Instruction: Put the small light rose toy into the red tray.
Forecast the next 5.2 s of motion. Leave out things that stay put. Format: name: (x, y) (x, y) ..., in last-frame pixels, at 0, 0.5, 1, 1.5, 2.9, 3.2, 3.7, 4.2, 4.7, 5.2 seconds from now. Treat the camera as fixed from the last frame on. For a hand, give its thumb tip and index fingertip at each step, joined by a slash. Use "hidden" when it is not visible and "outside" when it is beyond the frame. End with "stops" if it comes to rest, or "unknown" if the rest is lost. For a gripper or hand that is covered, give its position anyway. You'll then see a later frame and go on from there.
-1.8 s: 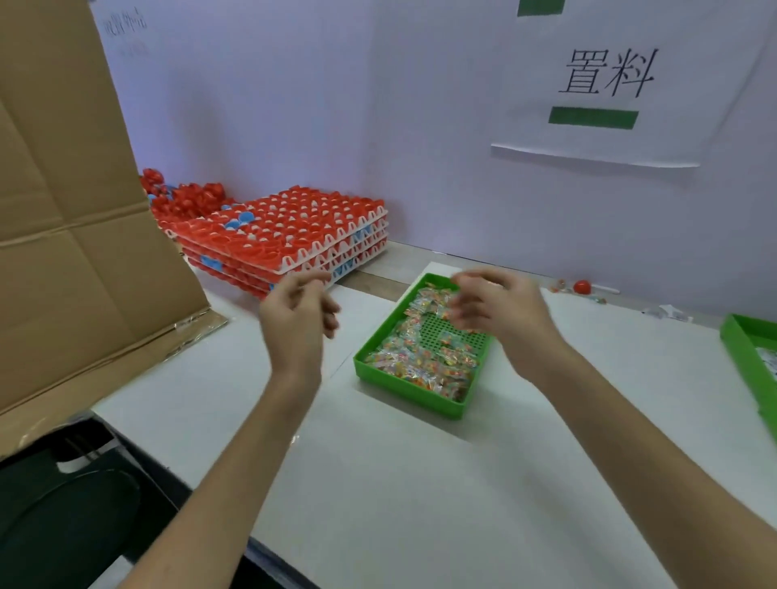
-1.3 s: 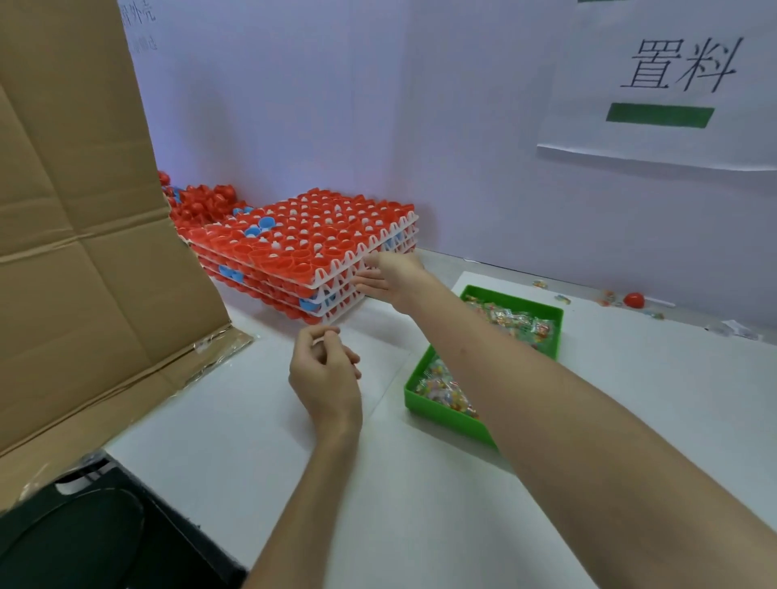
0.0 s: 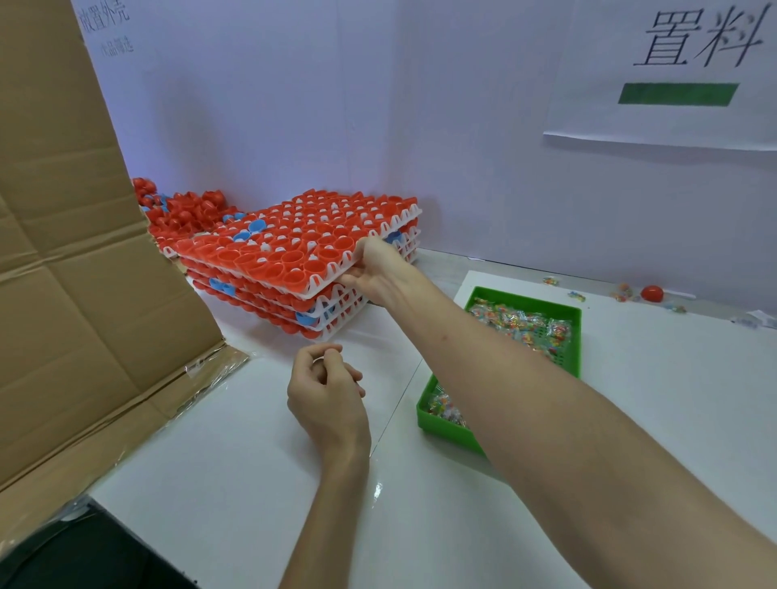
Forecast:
tray of red egg half-shells: (297, 237) (302, 233) (302, 223) (325, 200) hidden outside outside outside outside outside
left hand: (327, 360)/(342, 350) (331, 359)/(344, 350) (332, 360)/(345, 349) (332, 354)/(346, 347) (376, 359)/(389, 362) (374, 357)/(386, 360) (368, 362)/(378, 359) outside outside outside
right hand: (350, 267)/(346, 243) (358, 257)/(356, 236) (365, 249)/(359, 229) (405, 229)/(402, 208) unknown

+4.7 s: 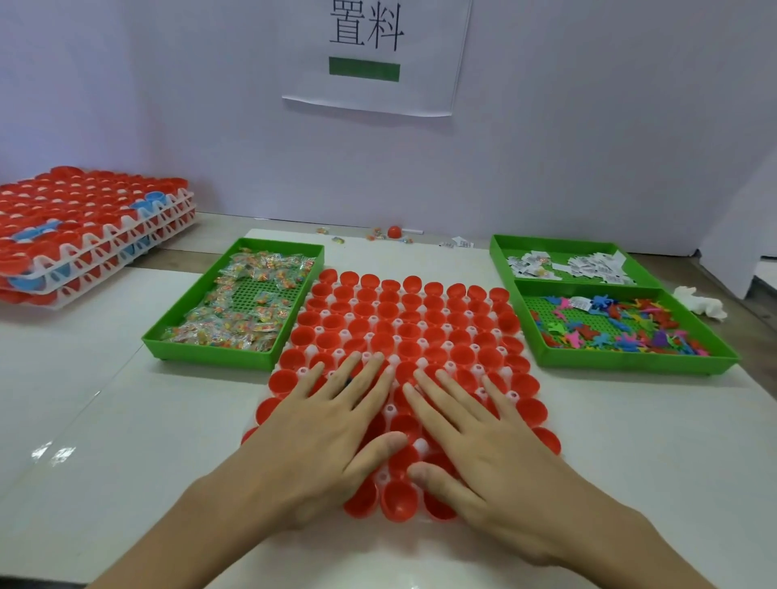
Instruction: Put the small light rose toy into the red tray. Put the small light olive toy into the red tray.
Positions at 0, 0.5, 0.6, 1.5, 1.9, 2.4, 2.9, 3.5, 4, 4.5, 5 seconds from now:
tray of red egg half-shells: (404, 376) (406, 375) (407, 376) (416, 380) (426, 382) (410, 377) (405, 376) (407, 379) (405, 361) stops
left hand: (402, 437)/(401, 353) (416, 441)/(408, 352) (424, 441)/(412, 345) (438, 378)/(409, 307) (385, 398)/(392, 325) (485, 454)/(472, 352) (500, 459)/(483, 360) (497, 431)/(482, 340) (277, 281)/(289, 269) (284, 285)/(289, 273) (342, 266)/(344, 251)
right hand: (407, 465)/(400, 378) (415, 446)/(400, 371) (433, 428)/(413, 356) (474, 329)/(483, 293) (589, 410)/(573, 362) (599, 450)/(576, 417) (601, 434)/(577, 415) (627, 398)/(610, 381) (549, 263)/(545, 258) (549, 269)/(536, 255) (527, 273)/(514, 266)

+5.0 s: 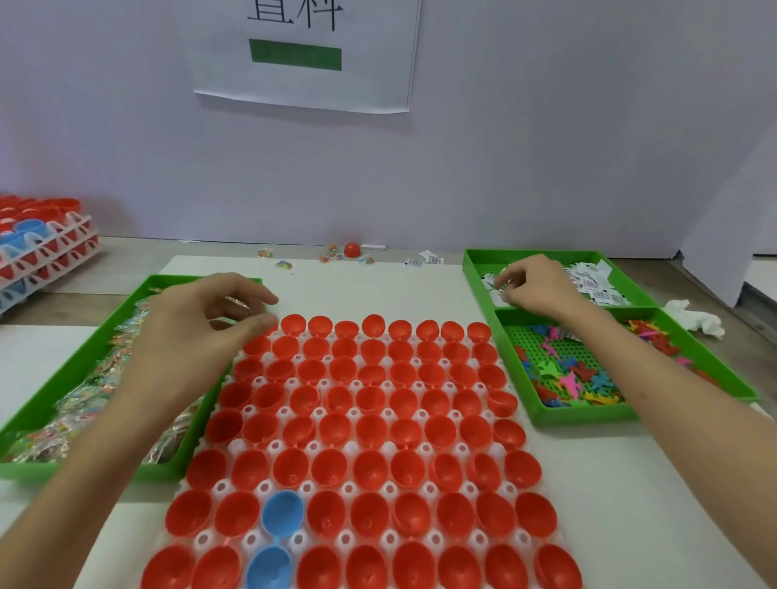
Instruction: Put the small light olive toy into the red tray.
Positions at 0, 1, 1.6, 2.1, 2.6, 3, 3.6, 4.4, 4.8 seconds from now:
small clear candy packet: (265, 323) (389, 305) (380, 293) (382, 301) (388, 304) (393, 310) (406, 322) (403, 296) (403, 283)
small white printed sachet: (500, 287) (405, 306) (397, 279) (396, 289) (399, 291) (397, 304) (408, 314) (403, 290) (401, 278)
left hand: (275, 321)/(276, 304) (381, 298)/(376, 304) (381, 267)/(394, 273) (393, 282)/(393, 285) (388, 285)/(395, 285) (383, 293)/(388, 295) (390, 300)/(420, 305) (414, 299)/(422, 284) (426, 297)/(422, 270)
right hand: (507, 295)/(492, 287) (414, 297)/(399, 284) (386, 288)/(389, 267) (381, 301)/(405, 285) (383, 296)/(404, 291) (401, 281)/(406, 297) (539, 349)/(539, 337) (434, 276)/(433, 262) (412, 279)/(422, 264)

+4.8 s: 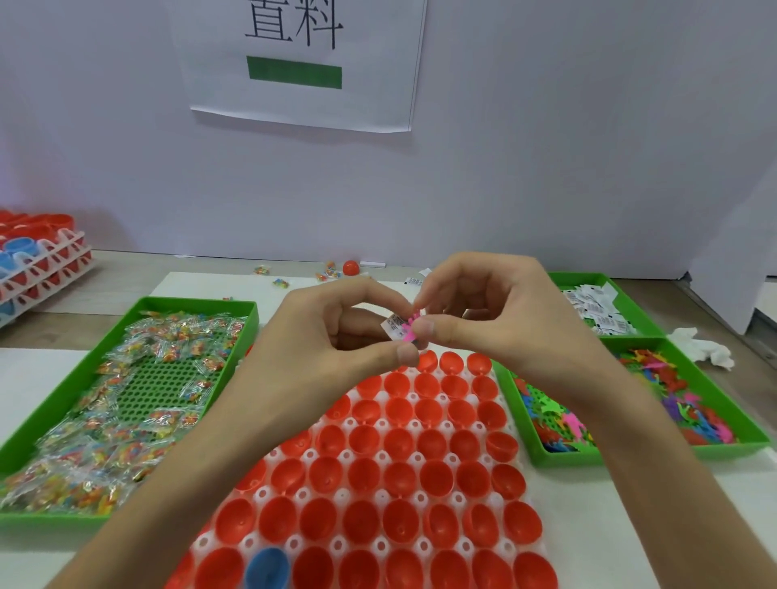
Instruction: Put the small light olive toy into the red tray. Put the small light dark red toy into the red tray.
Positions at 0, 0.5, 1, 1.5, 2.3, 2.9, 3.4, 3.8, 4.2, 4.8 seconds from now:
small clear candy packet: (398, 333) (387, 326) (399, 328) (397, 320) (368, 321) (326, 249) (241, 239) (250, 351) (248, 373) (247, 381)
small white printed sachet: (396, 328) (383, 320) (398, 324) (396, 317) (365, 314) (323, 247) (234, 237) (245, 350) (245, 373) (243, 378)
small pink toy: (412, 328) (398, 322) (401, 319) (400, 311) (371, 315) (332, 237) (249, 229) (255, 347) (250, 370) (249, 384)
left hand: (422, 350)/(419, 319) (405, 344)/(400, 308) (392, 312)/(400, 301) (388, 306)/(399, 289) (355, 304)/(365, 270) (306, 246)/(318, 224) (229, 242)/(230, 206) (204, 345)/(215, 296) (192, 318)/(193, 287) (202, 324)/(204, 300)
right hand: (408, 328)/(419, 313) (397, 323)/(411, 308) (403, 319)/(406, 303) (401, 299)/(407, 301) (375, 287)/(381, 298) (342, 201)/(354, 229) (231, 236)/(239, 219) (243, 355)/(246, 350) (252, 371)/(245, 371) (245, 370)/(232, 363)

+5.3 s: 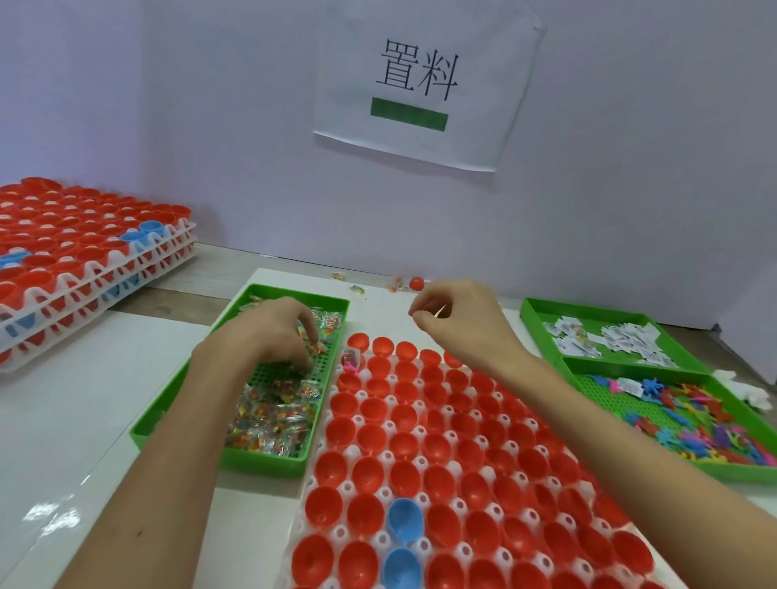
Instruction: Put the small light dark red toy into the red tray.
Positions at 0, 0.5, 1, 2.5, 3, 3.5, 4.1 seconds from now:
small clear candy packet: hidden (309, 324) (324, 319) (537, 307) (585, 301) (591, 299) (592, 312)
small white printed sachet: hidden hidden (570, 336) (582, 321) (627, 313) (623, 297) (598, 301)
left hand: (316, 369)/(320, 345) (304, 337)/(316, 312) (324, 315)/(335, 293) (549, 315)/(543, 300) (583, 312)/(599, 282) (586, 313)/(587, 270) (611, 326)/(597, 275)
right hand: (421, 315)/(409, 319) (560, 347)/(558, 343) (568, 343)/(558, 341) (580, 334)/(601, 316) (616, 330)/(633, 301) (630, 303)/(630, 297) (618, 289)/(621, 285)

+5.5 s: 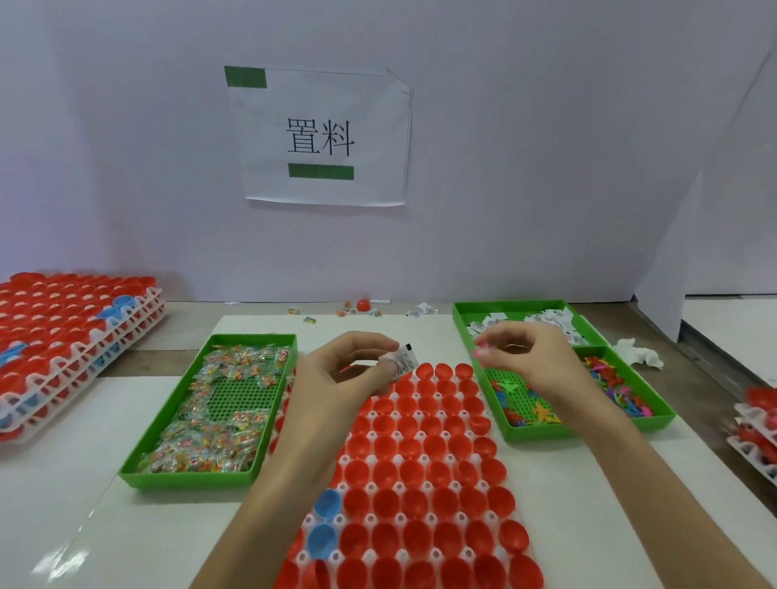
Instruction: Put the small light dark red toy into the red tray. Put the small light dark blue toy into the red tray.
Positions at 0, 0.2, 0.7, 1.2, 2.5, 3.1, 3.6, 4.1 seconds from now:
small clear candy packet: (396, 367) (424, 367) (450, 368) (470, 369) (315, 384) stops
small white printed sachet: (399, 361) (424, 362) (446, 365) (470, 364) (314, 381) stops
small pink toy: (482, 352) (430, 357) (452, 360) (471, 363) (315, 383) stops
left hand: (396, 360)/(400, 347) (431, 359)/(428, 345) (445, 365)/(448, 342) (471, 368)/(456, 343) (162, 524)/(174, 511) (162, 527)/(176, 512) (159, 524)/(173, 508) (247, 410)/(259, 392)
right hand: (473, 354)/(474, 343) (432, 355)/(434, 342) (450, 364)/(458, 352) (464, 367)/(468, 354) (321, 374)/(311, 378) (320, 385)/(317, 381) (341, 350)/(340, 351) (522, 318)/(519, 320)

